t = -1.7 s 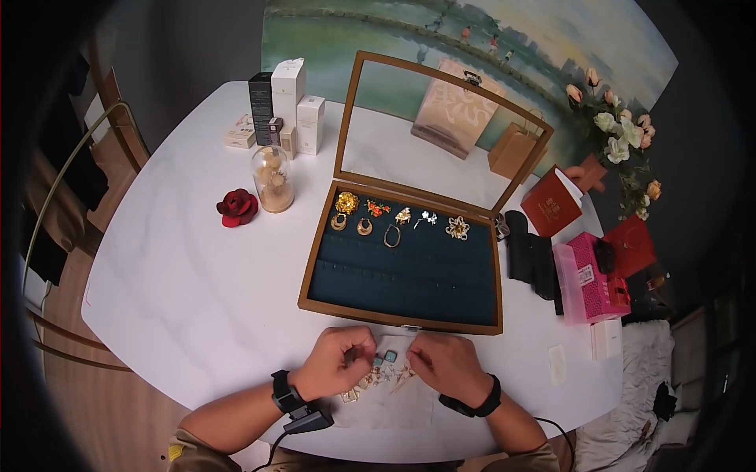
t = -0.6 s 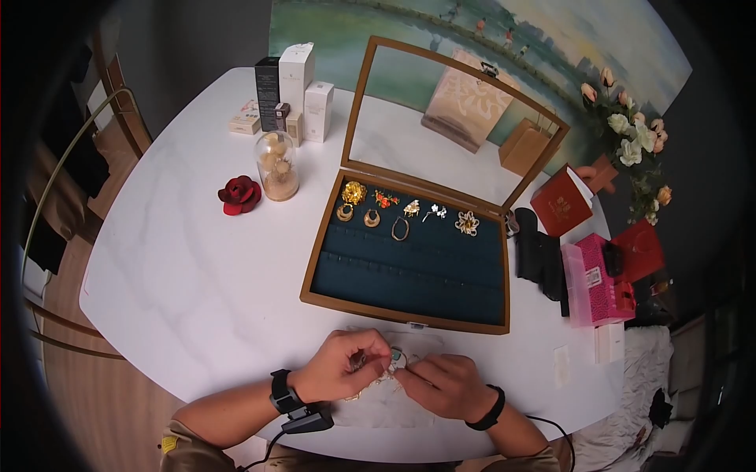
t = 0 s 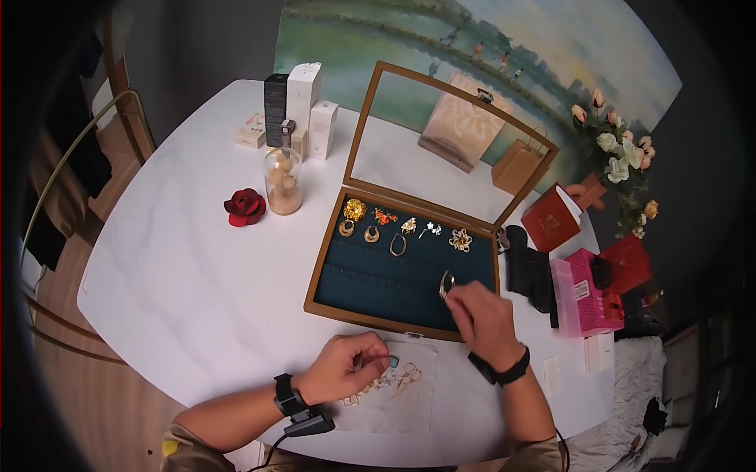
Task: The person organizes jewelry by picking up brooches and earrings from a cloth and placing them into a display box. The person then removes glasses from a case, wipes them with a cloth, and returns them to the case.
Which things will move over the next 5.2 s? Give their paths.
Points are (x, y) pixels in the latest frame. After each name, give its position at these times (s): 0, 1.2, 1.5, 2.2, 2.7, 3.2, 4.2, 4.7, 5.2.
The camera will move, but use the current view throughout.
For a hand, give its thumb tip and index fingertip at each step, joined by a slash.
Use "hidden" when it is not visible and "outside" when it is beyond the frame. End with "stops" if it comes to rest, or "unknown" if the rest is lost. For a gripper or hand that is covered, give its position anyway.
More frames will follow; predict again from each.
oval gold hoop earring: (445, 284) (424, 250) stops
square gold drop earring: (367, 382) (367, 382) (367, 382) (367, 382) (367, 382) (367, 382) (376, 378) (399, 401) (397, 402)
left hand: (384, 363)/(382, 363) (385, 363)/(382, 362) (386, 363)/(383, 362) (367, 355)/(379, 358) (348, 356)/(375, 356) (351, 354)/(374, 346) (365, 378)/(368, 375) (391, 401)/(393, 395) (368, 387)/(381, 377)
right hand: (451, 304)/(452, 299) (428, 258)/(430, 256) (429, 259)/(431, 258) (450, 292)/(450, 285) (401, 427)/(398, 414) (406, 417)/(403, 406) (405, 410)/(400, 398) (405, 408)/(402, 394) (403, 409)/(406, 405)

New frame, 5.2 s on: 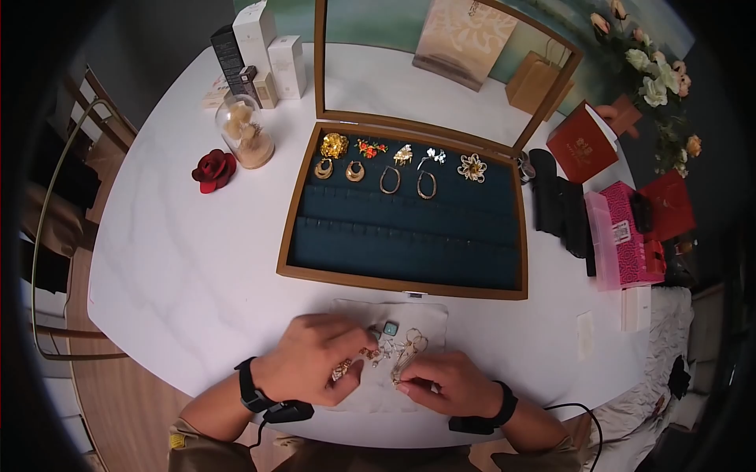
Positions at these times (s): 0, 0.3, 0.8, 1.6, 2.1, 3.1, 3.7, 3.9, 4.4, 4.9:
left hand: (355, 367)/(368, 355) (363, 360)/(366, 349) (363, 362)/(363, 354) (389, 388)/(392, 375) (392, 392)/(389, 377) (386, 390)/(389, 377) (393, 404)/(387, 383) (390, 394)/(388, 380) (387, 385)/(388, 379) (386, 387)/(395, 375)
right hand: (403, 389)/(407, 384) (402, 388)/(403, 382) (406, 383)/(404, 377) (421, 386)/(413, 382) (406, 388)/(405, 374) stops

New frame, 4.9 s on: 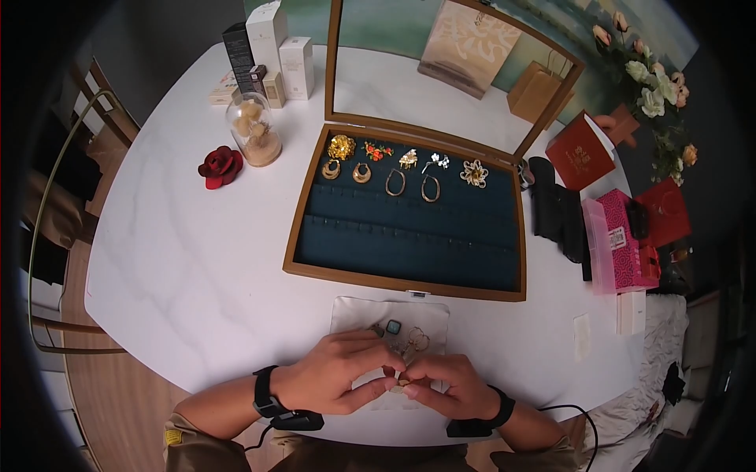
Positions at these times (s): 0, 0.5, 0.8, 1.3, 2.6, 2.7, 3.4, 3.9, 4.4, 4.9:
square gold drop earring: (400, 381) (401, 381) (403, 384) (480, 277) (460, 199) (460, 199) (457, 200) (462, 201) stops
left hand: (390, 383)/(399, 371) (395, 384)/(394, 372) (394, 389)/(394, 379) (380, 352)/(381, 337) (379, 347)/(382, 331) stops
right hand: (407, 390)/(407, 384) (407, 388)/(404, 384) (408, 390)/(404, 383) (486, 263)/(478, 265) (458, 188)/(471, 203) (459, 188)/(472, 203) (459, 193)/(475, 201) (463, 200)/(475, 204) (465, 201)/(474, 202) (462, 190)/(473, 194)

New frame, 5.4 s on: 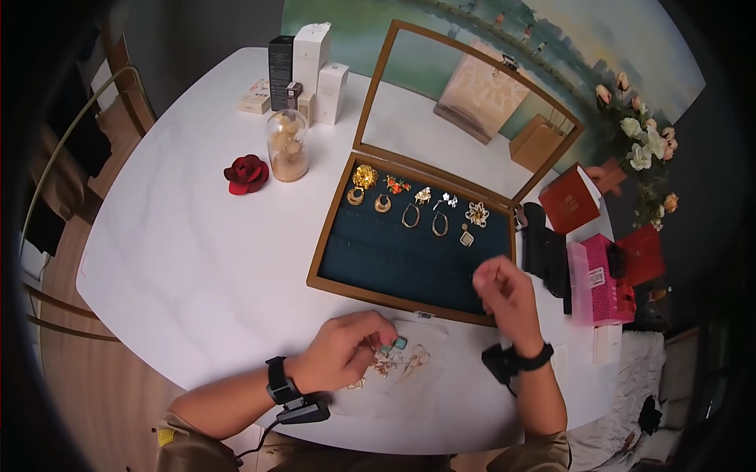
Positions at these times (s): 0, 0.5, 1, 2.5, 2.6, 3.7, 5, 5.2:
square gold drop earring: (356, 383) (356, 383) (356, 383) (400, 381) (401, 381) (484, 325) (489, 244) (489, 244)
left hand: (357, 346)/(389, 339) (360, 325)/(375, 324) (349, 371)/(357, 360) (394, 379)/(400, 371) (396, 378)/(402, 370) (392, 365)/(399, 354) unknown
right hand: (474, 278)/(476, 280) (440, 361)/(437, 359) (436, 362)/(434, 360) (402, 392)/(402, 384) (404, 390)/(403, 382) (489, 318)/(483, 315) (489, 236)/(491, 238) (490, 236)/(492, 237)

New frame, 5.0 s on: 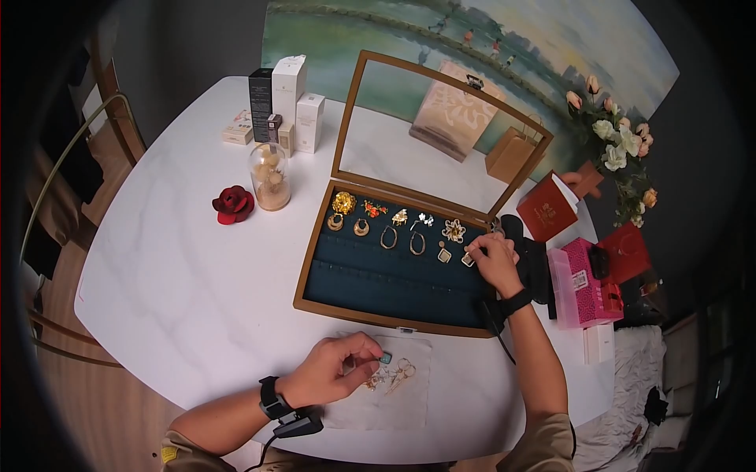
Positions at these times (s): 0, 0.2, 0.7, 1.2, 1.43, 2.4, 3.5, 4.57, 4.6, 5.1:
right hand: (467, 251)/(469, 253) (468, 251)/(471, 251) (466, 250)/(468, 249) (463, 250)/(470, 253) (464, 251)/(472, 254) (470, 263)/(479, 255) (415, 378)/(414, 364) (411, 387)/(414, 374) stops

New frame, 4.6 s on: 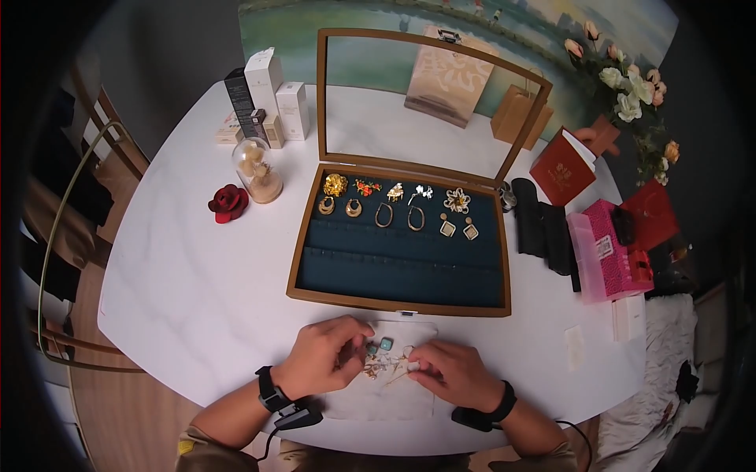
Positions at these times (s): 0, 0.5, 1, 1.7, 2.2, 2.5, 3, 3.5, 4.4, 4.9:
long gold dangling earring: (400, 373) (403, 375) (400, 376) (400, 393) (395, 387) (402, 383) (400, 376) (396, 367) (320, 219) (321, 231)
left hand: (354, 353)/(366, 339) (368, 354)/(365, 348) (363, 354)/(364, 350) (392, 396)/(393, 389) (395, 387)/(399, 381) (396, 386)/(399, 381) (401, 376)/(404, 370) (395, 362)/(395, 360) (316, 201)/(313, 207) (316, 217)/(313, 217)
right hand: (414, 375)/(416, 361) (415, 378)/(419, 365) (417, 375)/(423, 372) (405, 401)/(404, 392) (395, 405)/(396, 394) (396, 397)/(397, 388) (403, 388)/(398, 390) stops

